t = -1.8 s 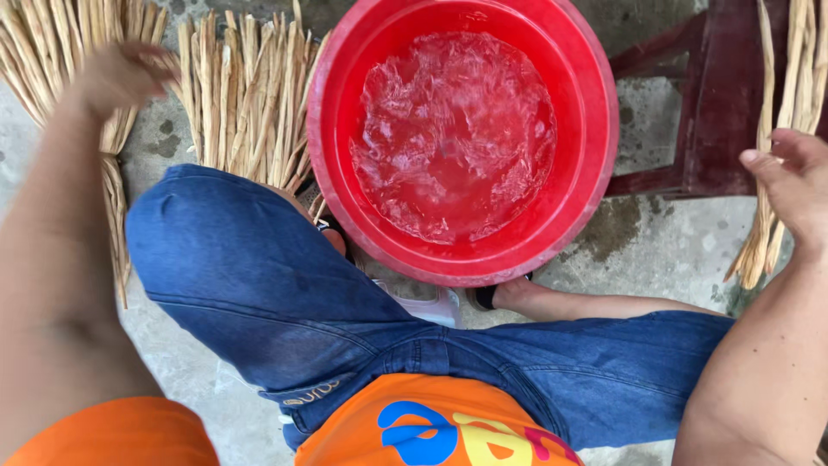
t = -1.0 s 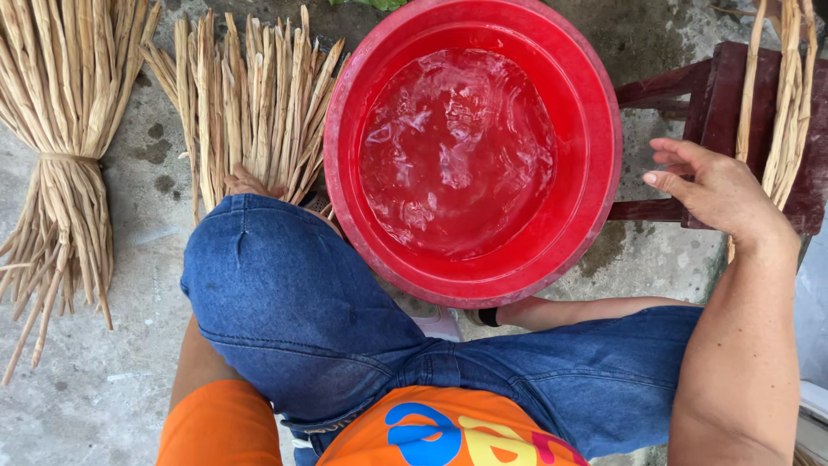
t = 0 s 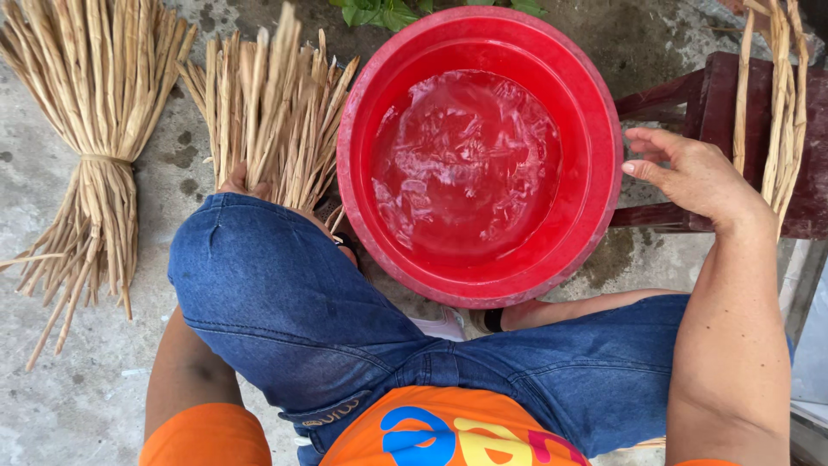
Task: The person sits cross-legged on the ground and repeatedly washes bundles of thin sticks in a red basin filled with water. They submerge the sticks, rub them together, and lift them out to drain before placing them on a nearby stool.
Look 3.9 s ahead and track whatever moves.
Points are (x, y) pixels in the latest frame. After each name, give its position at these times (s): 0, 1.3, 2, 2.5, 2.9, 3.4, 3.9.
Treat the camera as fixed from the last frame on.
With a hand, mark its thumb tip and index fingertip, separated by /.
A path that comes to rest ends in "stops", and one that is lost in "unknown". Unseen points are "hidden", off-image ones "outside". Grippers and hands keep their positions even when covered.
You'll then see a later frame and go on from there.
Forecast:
bunch of long dried tan stalks: (268, 110) (158, 42) (85, 2) outside (250, 32) (409, 42) (449, 124)
left hand: (267, 182)/(245, 158) (213, 141)/(212, 128) (161, 94)/(160, 70) (113, 24)/(111, 9) (253, 77)/(229, 44) (434, 112)/(471, 92) (421, 193)/(404, 167)
right hand: (627, 169)/(630, 134) (630, 169)/(635, 130) (629, 168)/(637, 128) (622, 166)/(631, 125) (552, 153)/(569, 80) (426, 145)/(439, 115) (449, 203)/(463, 186)

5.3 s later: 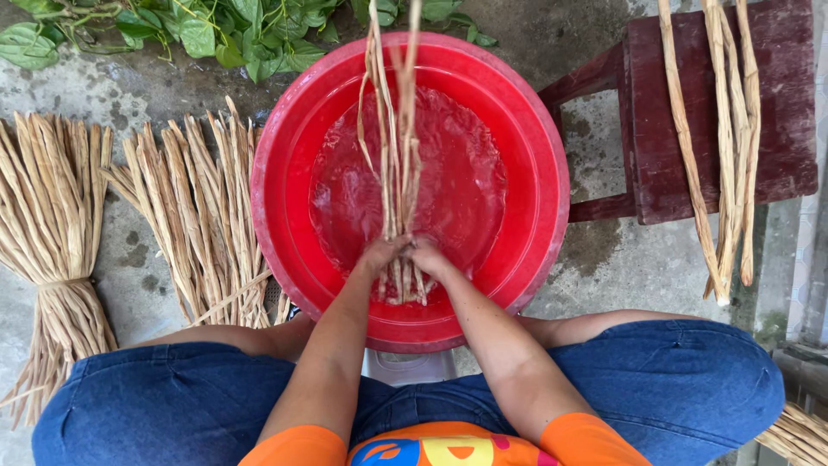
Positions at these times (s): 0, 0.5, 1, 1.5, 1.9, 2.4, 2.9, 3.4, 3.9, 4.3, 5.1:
bunch of long dried tan stalks: (397, 162) (391, 137) (388, 150) (390, 142) (394, 153) (398, 116) (443, 204) (409, 149) (448, 209) (420, 187) (408, 180)
left hand: (423, 226)/(411, 231) (413, 179)/(410, 175) (411, 216)/(406, 207) (407, 225)/(407, 228) (413, 224)/(405, 228) (415, 188)/(421, 195) (420, 256)/(422, 235) (389, 198)/(371, 196) (418, 260)/(402, 237) (419, 236)/(399, 223) (345, 219)/(335, 197)
right hand: (383, 240)/(379, 231) (404, 197)/(400, 204) (414, 202)/(410, 201) (417, 216)/(414, 212) (416, 243)/(422, 243) (397, 183)/(397, 190) (424, 168)/(417, 172) (393, 142)/(374, 148) (503, 133)/(466, 130) (411, 130)/(398, 133) (543, 116)/(510, 133)

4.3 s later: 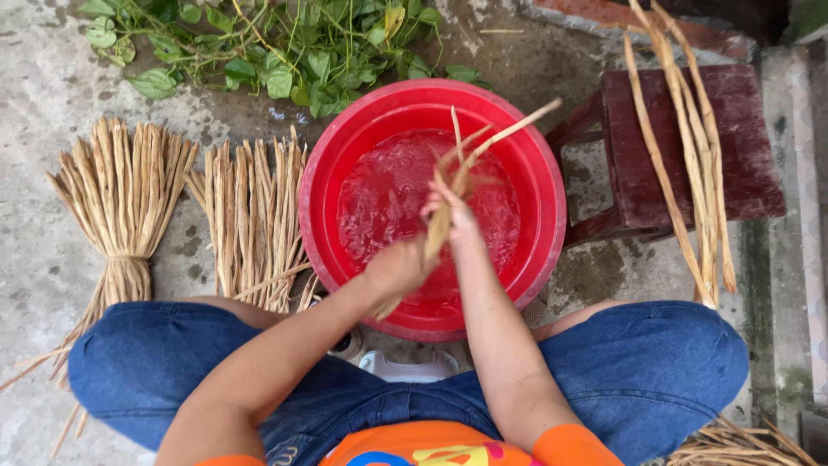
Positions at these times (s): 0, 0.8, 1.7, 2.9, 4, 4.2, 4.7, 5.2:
bunch of long dried tan stalks: (440, 220) (430, 215) (420, 210) (423, 159) (503, 196) (501, 170) (531, 189) (523, 187)
left hand: (436, 262)/(418, 251) (371, 244)/(365, 225) (424, 278)/(415, 278) (414, 149)/(430, 150) (509, 214)/(514, 197) (495, 192)/(503, 187) (518, 213)/(518, 211) (511, 221)/(509, 212)
right hand: (436, 172)/(425, 174) (551, 170)/(522, 182) (409, 249)/(424, 236) (415, 185)/(411, 181) (538, 114)/(520, 135) (508, 136)/(500, 132) (587, 114)/(562, 125) (580, 113)/(564, 121)

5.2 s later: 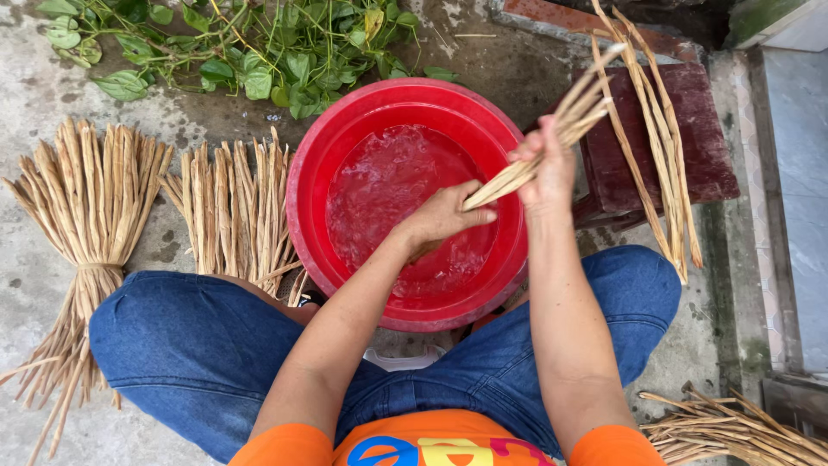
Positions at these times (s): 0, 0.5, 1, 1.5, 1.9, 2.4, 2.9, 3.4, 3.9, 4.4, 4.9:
bunch of long dried tan stalks: (505, 181) (486, 180) (487, 153) (496, 149) (538, 159) (553, 144) (528, 152) (520, 175) (511, 161) (520, 143) (467, 129)
left hand: (494, 215)/(492, 206) (479, 195)/(478, 189) (457, 181)/(463, 185) (465, 207)/(468, 186) (482, 206)/(485, 203) (467, 223)/(470, 208) (502, 217)/(502, 192) (506, 225)/(495, 217) (499, 220)/(492, 214) (484, 208)/(489, 209) (473, 187)/(480, 185)
right hand: (555, 110)/(540, 118) (500, 136)/(503, 131) (681, 118)/(626, 86) (470, 151)/(468, 139) (615, 110)/(594, 96) (535, 127)/(541, 112) (535, 124)/(517, 122) (543, 113)/(530, 108) (512, 121)/(504, 121) (535, 98)/(524, 84) (472, 124)/(452, 112)

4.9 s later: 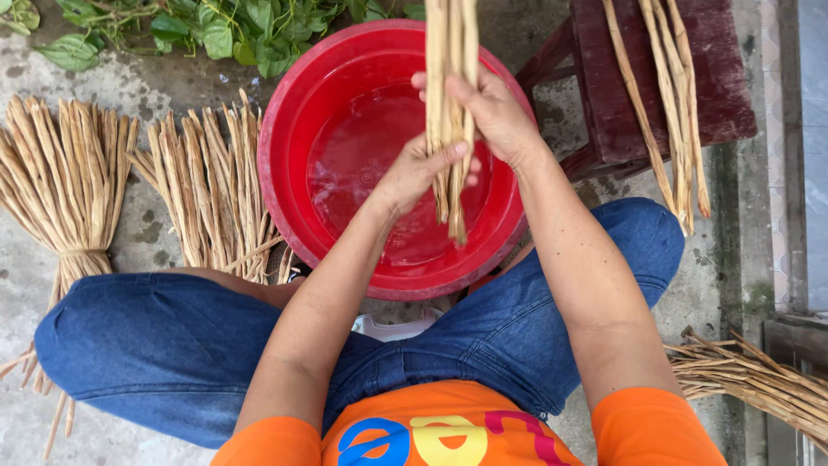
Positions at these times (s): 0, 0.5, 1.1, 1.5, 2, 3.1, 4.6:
bunch of long dried tan stalks: (452, 78) (384, 92) (458, 110) (444, 94) (488, 78) (446, 69) (447, 61)
left hand: (462, 143)/(470, 140) (440, 114)/(429, 84) (472, 161)/(466, 189) (450, 157)/(454, 158) (421, 157)/(427, 152) (430, 129)/(443, 148) (442, 130)/(450, 137)
right hand: (456, 71)/(434, 58) (473, 117)/(443, 120) (447, 113)/(438, 109) (457, 83)/(440, 62) outside (414, 95)/(403, 65) (432, 89)/(419, 45)

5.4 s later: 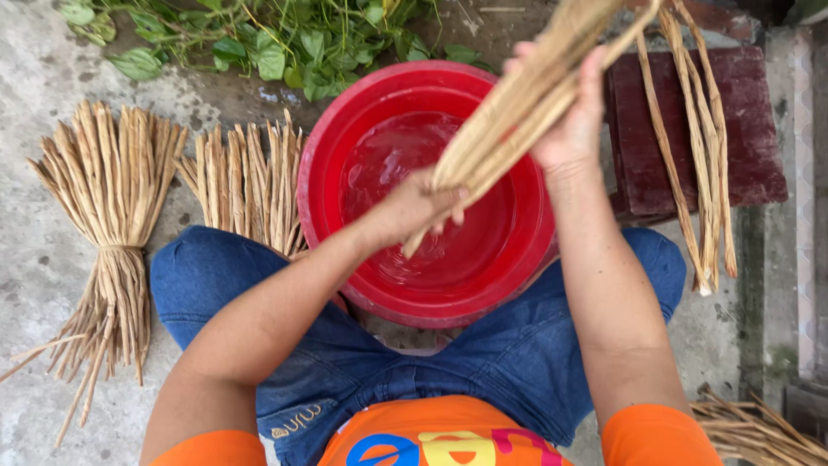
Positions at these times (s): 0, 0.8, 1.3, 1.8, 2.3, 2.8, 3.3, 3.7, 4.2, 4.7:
bunch of long dried tan stalks: (517, 110) (498, 120) (537, 151) (485, 135) (533, 143) (504, 150) (452, 122) (509, 137) (461, 120) (513, 147)
left hand: (464, 189)/(468, 189) (452, 193)/(454, 202) (474, 247)/(471, 232) (488, 173)/(493, 150) (493, 177)/(499, 184) (495, 177)/(500, 170) (464, 132)/(464, 133) (488, 171)/(491, 164) (463, 140)/(459, 151) (470, 188)/(474, 191)
right hand: (594, 52)/(541, 50) (558, 65)/(524, 67) (603, 53)/(585, 41) (510, 79)/(491, 80) (701, 18)/(645, 28) (552, 65)/(550, 56) (452, 104)/(448, 88) (543, 64)/(544, 47) (473, 98)/(466, 77) (698, 32)/(651, 22)

